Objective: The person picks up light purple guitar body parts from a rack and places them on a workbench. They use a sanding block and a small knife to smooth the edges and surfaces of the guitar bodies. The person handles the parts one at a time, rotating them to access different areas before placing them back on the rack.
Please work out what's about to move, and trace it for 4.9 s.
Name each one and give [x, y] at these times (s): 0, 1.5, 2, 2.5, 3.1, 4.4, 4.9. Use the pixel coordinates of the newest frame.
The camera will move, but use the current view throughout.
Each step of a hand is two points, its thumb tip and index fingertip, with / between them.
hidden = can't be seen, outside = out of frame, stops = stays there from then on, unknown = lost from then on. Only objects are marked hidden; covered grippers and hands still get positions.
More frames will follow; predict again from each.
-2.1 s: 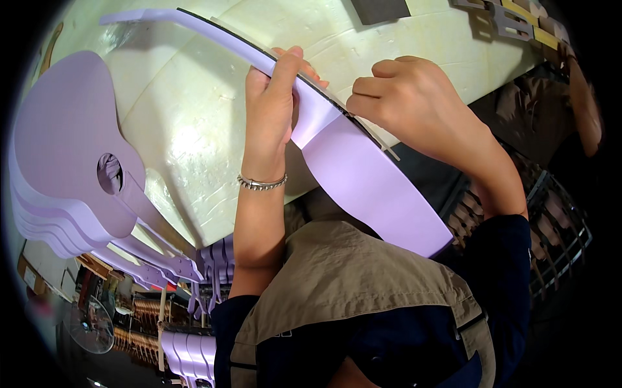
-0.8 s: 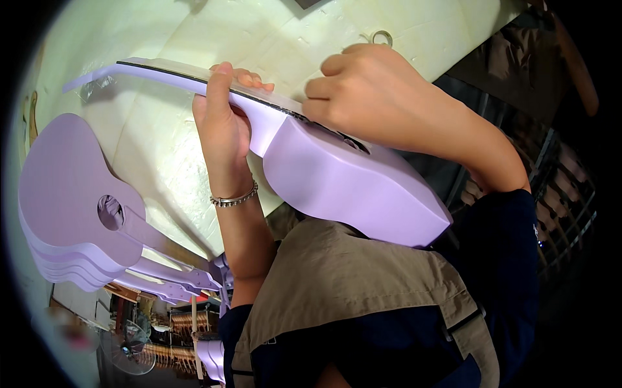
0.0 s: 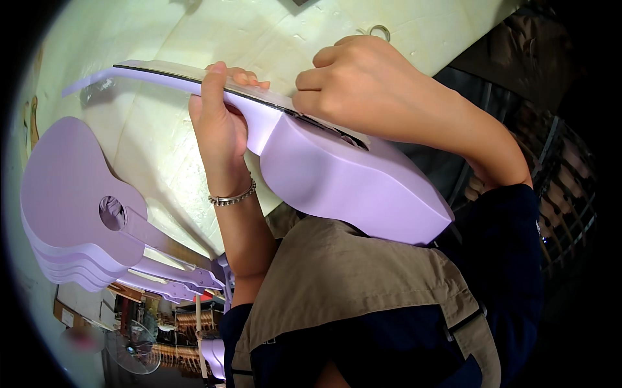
small knife with yellow handle: hidden [290, 106] [290, 106] [290, 106] hidden hidden [377, 66]
clear plastic strip: [253, 90] [253, 89] [251, 88] [252, 89] [252, 90] [254, 88] [262, 100]
left hand: [215, 66]/[231, 69] [217, 66]/[233, 70] [217, 66]/[233, 68] [217, 65]/[231, 68] [216, 65]/[232, 67] [215, 63]/[233, 64] [216, 72]/[229, 81]
right hand: [334, 106]/[332, 98] [317, 92]/[316, 91] [361, 117]/[358, 110] [312, 93]/[306, 91] [330, 103]/[321, 97] [357, 117]/[347, 109] [359, 127]/[353, 122]

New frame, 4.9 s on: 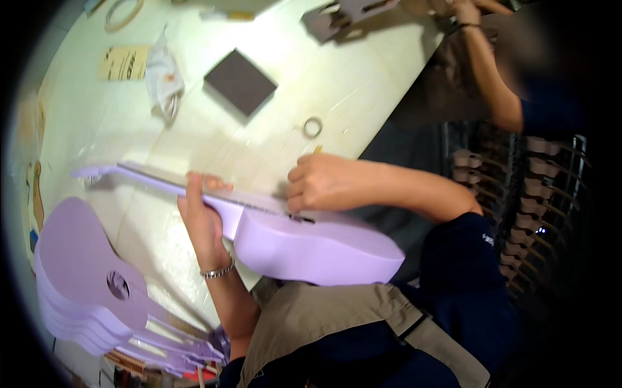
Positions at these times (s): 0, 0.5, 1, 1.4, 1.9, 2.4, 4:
light purple guitar: [260, 233] [264, 229] [257, 228] [256, 228] [255, 228] [255, 228] [264, 219]
small knife with yellow handle: [315, 154] [293, 202] [293, 191] [301, 173] [312, 147] [321, 149] [277, 159]
clear plastic strip: [231, 195] [232, 188] [224, 185] [224, 187] [223, 186] [223, 187] [220, 173]
left hand: [194, 174]/[205, 181] [203, 167]/[208, 172] [197, 165]/[209, 169] [196, 167]/[208, 169] [195, 167]/[207, 170] [196, 167]/[207, 170] [201, 164]/[199, 153]
right hand: [308, 207]/[303, 204] [294, 198]/[271, 195] [301, 194]/[297, 189] [299, 196]/[289, 195] [300, 200]/[291, 196] [308, 203]/[305, 200] [263, 183]/[261, 169]

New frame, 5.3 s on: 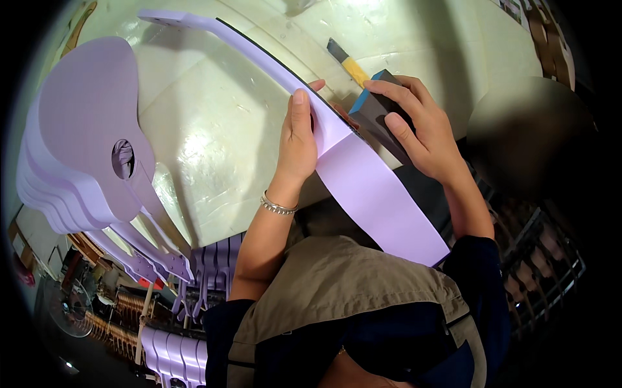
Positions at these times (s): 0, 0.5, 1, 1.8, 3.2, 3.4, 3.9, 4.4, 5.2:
light purple guitar: [342, 157] [345, 158] [348, 159] [355, 153] [239, 32] outside [221, 48] [212, 58] [244, 81]
dark sanding block with blue edge: [383, 114] [382, 119] [366, 109] [296, 55] [533, 102] [508, 133] [455, 148] [418, 152] [386, 157]
left hand: [296, 91]/[324, 85] [299, 91]/[326, 87] [302, 92]/[328, 91] [310, 95]/[333, 91] unknown
right hand: [388, 118]/[376, 86] [384, 123]/[372, 97] [365, 105]/[355, 79] [274, 23]/[274, 9] [561, 110]/[556, 83] [533, 136]/[528, 109] [474, 145]/[468, 124] [435, 143]/[426, 121] [385, 163]/[389, 142]

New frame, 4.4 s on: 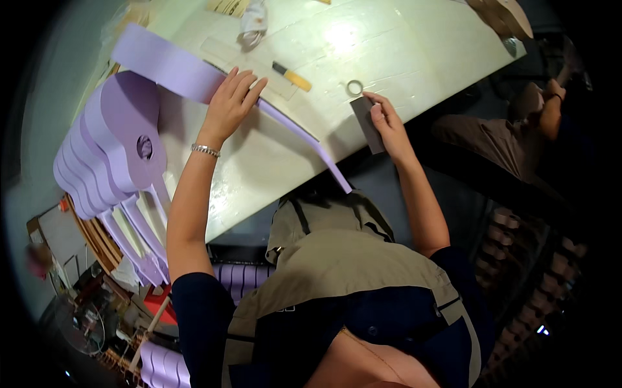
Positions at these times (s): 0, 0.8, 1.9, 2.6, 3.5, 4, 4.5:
light purple guitar: [202, 81] [215, 86] [217, 89] [216, 85] [217, 86] [211, 78] [222, 85]
dark sanding block with blue edge: [367, 124] [338, 134] [317, 119] [258, 76] [286, 91] [336, 40] [340, 38]
small knife with yellow handle: [292, 77] [292, 77] [292, 77] [292, 77] [292, 77] [292, 77] [288, 57]
left hand: [251, 94]/[265, 78] [209, 38]/[199, 13] [194, 40]/[188, 41] [197, 37]/[193, 33] [185, 20]/[192, 15] [199, 112]/[189, 105] [242, 77]/[254, 79]
right hand: [372, 106]/[365, 97] [336, 137]/[334, 119] [308, 119]/[307, 100] [242, 71]/[247, 53] [276, 90]/[278, 73] [333, 45]/[329, 29] [295, 59]/[303, 55]

